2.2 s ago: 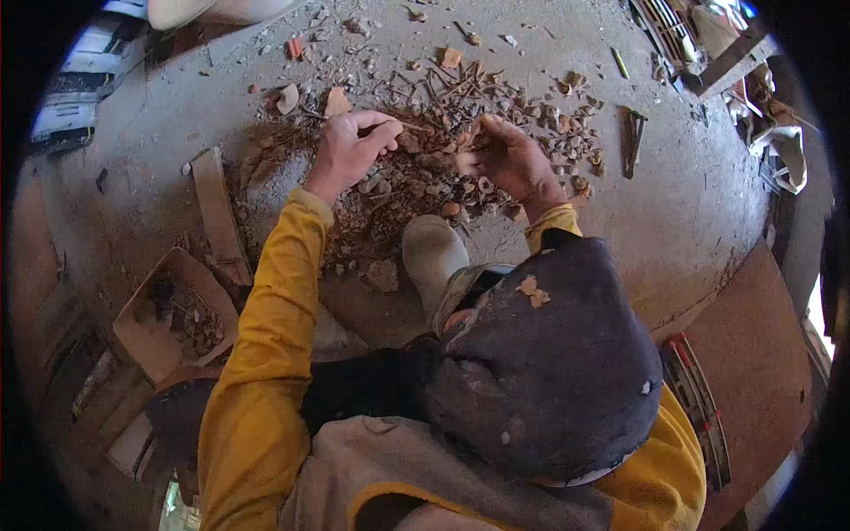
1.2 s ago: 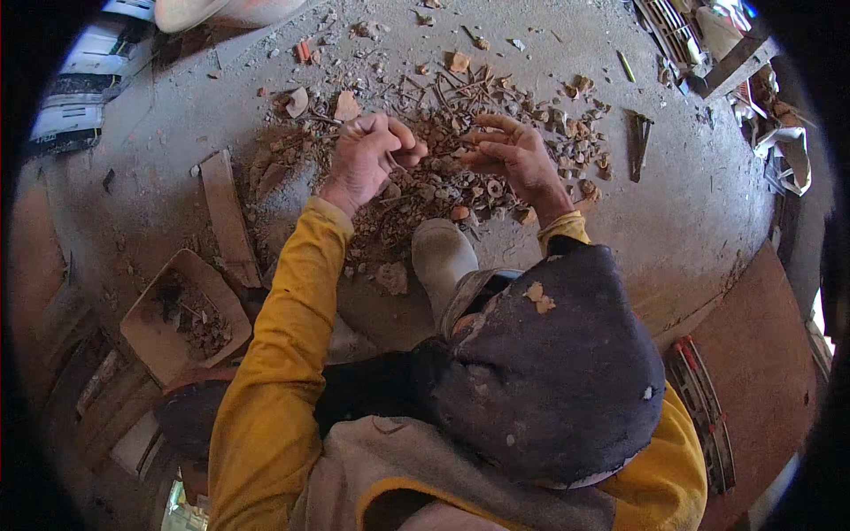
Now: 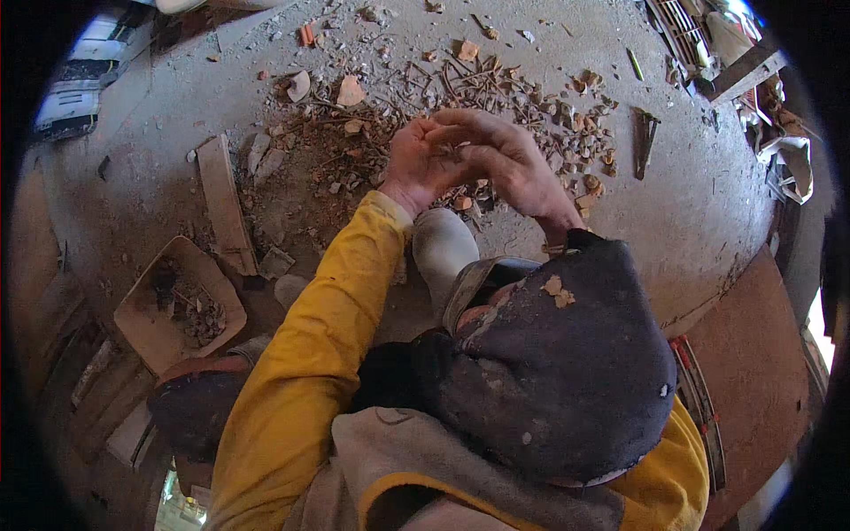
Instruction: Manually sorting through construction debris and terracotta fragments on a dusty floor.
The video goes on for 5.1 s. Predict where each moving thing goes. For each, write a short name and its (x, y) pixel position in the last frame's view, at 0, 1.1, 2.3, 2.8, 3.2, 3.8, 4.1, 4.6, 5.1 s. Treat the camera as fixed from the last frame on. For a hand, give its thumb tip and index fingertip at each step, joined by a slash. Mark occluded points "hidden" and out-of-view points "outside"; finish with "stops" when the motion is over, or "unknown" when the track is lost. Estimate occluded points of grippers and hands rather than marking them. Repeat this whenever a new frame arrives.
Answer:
small bunch of rusty nails: hidden hidden hidden hidden hidden (438, 80) (425, 91) (408, 108) (351, 116)
left hand: (437, 119)/(468, 121) (415, 111)/(438, 113) outside (466, 88)/(473, 68) (449, 88)/(454, 79) (432, 76)/(437, 68) (404, 69)/(427, 72) (390, 76)/(430, 76) (347, 82)/(371, 71)
right hand: (478, 149)/(447, 118) (521, 100)/(514, 100) (547, 89)/(538, 93) (514, 83)/(518, 81) (535, 77)/(524, 84) (486, 73)/(497, 76) (537, 64)/(515, 71) (477, 72)/(486, 71) (475, 73)/(483, 74)

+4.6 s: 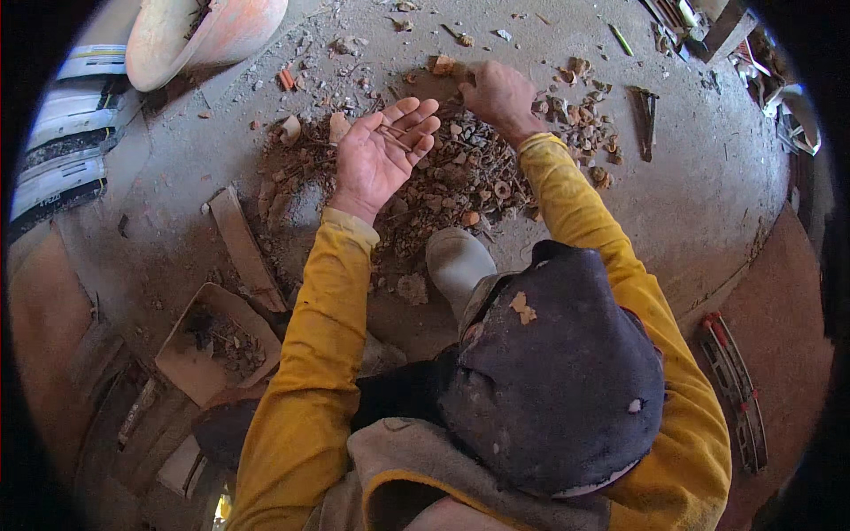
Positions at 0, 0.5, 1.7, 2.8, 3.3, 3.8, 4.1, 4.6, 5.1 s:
small bunch of rusty nails: (396, 137) (344, 154) hidden (381, 107) (327, 107) hidden hidden hidden hidden
handful of rusty nails: hidden hidden (468, 83) (492, 97) (497, 101) (502, 105) (505, 108) (501, 127) hidden
left hand: (372, 109)/(411, 101) (332, 123)/(354, 105) (391, 120)/(378, 95) (390, 111)/(389, 106) (342, 94)/(342, 86) (238, 3)/outside (407, 118)/(405, 98) (408, 126)/(405, 121) (445, 146)/(443, 140)
right hand: (461, 82)/(470, 78) (459, 84)/(469, 82) (471, 92)/(469, 93) (493, 83)/(493, 89) (473, 114)/(469, 101) (499, 127)/(494, 116) (501, 112)/(497, 112) (505, 124)/(496, 127) (503, 82)/(486, 97)

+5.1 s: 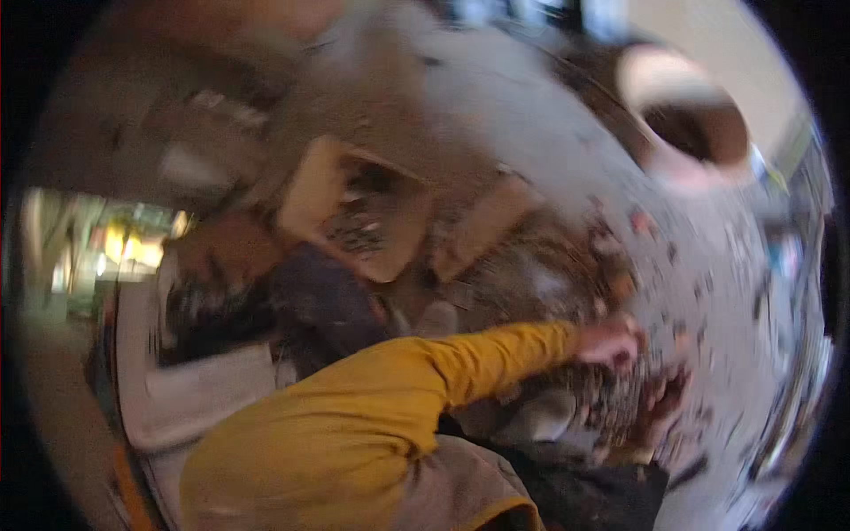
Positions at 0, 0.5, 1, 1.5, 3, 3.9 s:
left hand: (638, 369)/(640, 365) (605, 317)/(603, 313) (631, 337)/(629, 336) (639, 345)/(643, 336) (634, 333)/(639, 326) (632, 326)/(637, 315)
right hand: (689, 382)/(676, 377) (641, 301)/(627, 314) (657, 320)/(643, 319) (670, 356)/(658, 341) (666, 362)/(664, 353) (639, 306)/(618, 300)

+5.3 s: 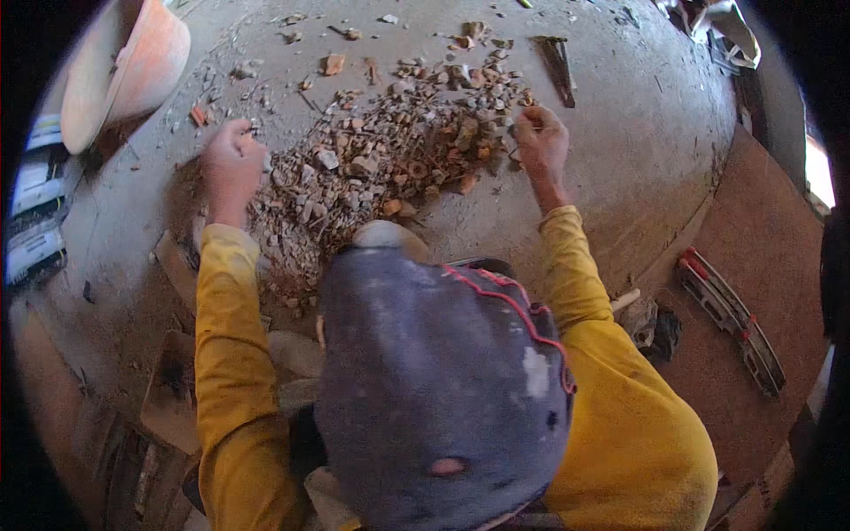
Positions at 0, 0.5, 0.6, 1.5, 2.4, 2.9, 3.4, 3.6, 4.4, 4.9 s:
few thin rusty nails: hidden (347, 136) (349, 137) (320, 144) (299, 134) hidden hidden hidden hidden hidden
left hand: (258, 143)/(244, 125) (337, 147)/(336, 123) (336, 150)/(336, 127) (307, 139)/(308, 136) (274, 110)/(277, 96) (375, 144)/(374, 126) (374, 140)/(385, 129) (364, 138)/(370, 131) (395, 111)/(404, 104) (381, 117)/(382, 113)
right hand: (515, 110)/(516, 109) (458, 125)/(472, 117) (459, 131)/(471, 129) (485, 130)/(491, 125) (513, 113)/(504, 113) (463, 131)/(463, 121) (450, 119)/(443, 109) (427, 116)/(422, 105) (438, 101)/(431, 88) (441, 109)/(445, 101)

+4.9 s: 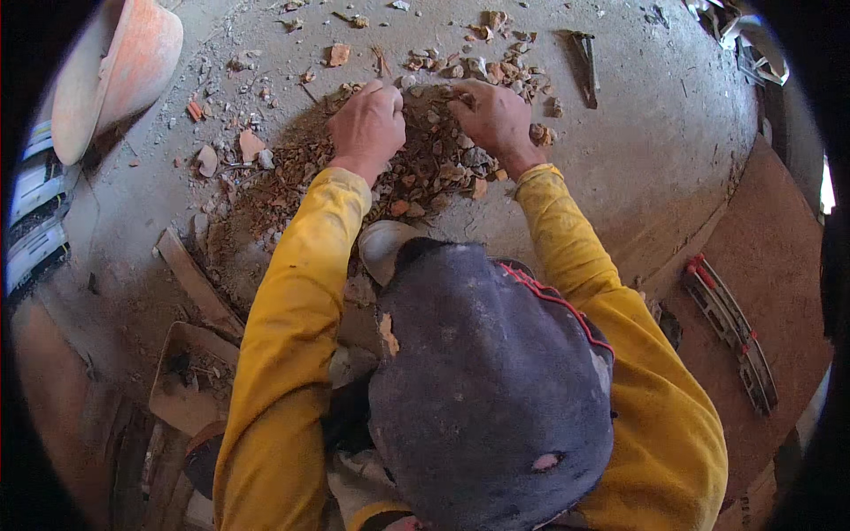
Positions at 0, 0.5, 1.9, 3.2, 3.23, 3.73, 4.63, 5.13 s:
few thin rusty nails: hidden hidden (344, 152) hidden hidden hidden (331, 195) (373, 193)
left hand: (392, 110)/(394, 106) (374, 114)/(376, 99) (352, 144)/(362, 121) (364, 129)/(370, 105) (365, 128)/(372, 108) (356, 135)/(352, 130) (305, 153)/(321, 169) (365, 143)/(384, 143)
right hand: (457, 104)/(461, 95) (471, 110)/(474, 109) (462, 96)/(469, 93) (413, 122)/(410, 114) (413, 122)/(410, 116) (477, 86)/(462, 93) (483, 84)/(465, 89) (455, 121)/(462, 110)

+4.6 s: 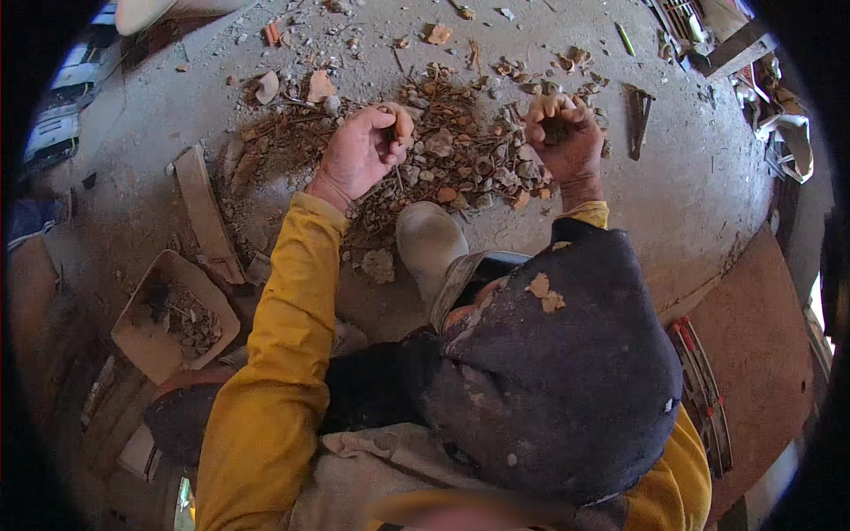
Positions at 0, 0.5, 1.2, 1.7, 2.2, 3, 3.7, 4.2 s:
few thin rusty nails: (397, 159) (433, 172) hidden hidden (418, 175) (433, 160) hidden hidden
left hand: (387, 110)/(396, 131) (442, 123)/(459, 129) (481, 127)/(484, 129) (489, 127)/(490, 126) (437, 138)/(453, 130) (433, 111)/(445, 127) (479, 148)/(448, 105) (304, 81)/(314, 74)
right hand: (562, 109)/(545, 108) (516, 133)/(523, 125) (524, 122)/(525, 120) (528, 123)/(532, 118) (523, 123)/(528, 120) (551, 121)/(536, 125) (456, 116)/(426, 129) unknown

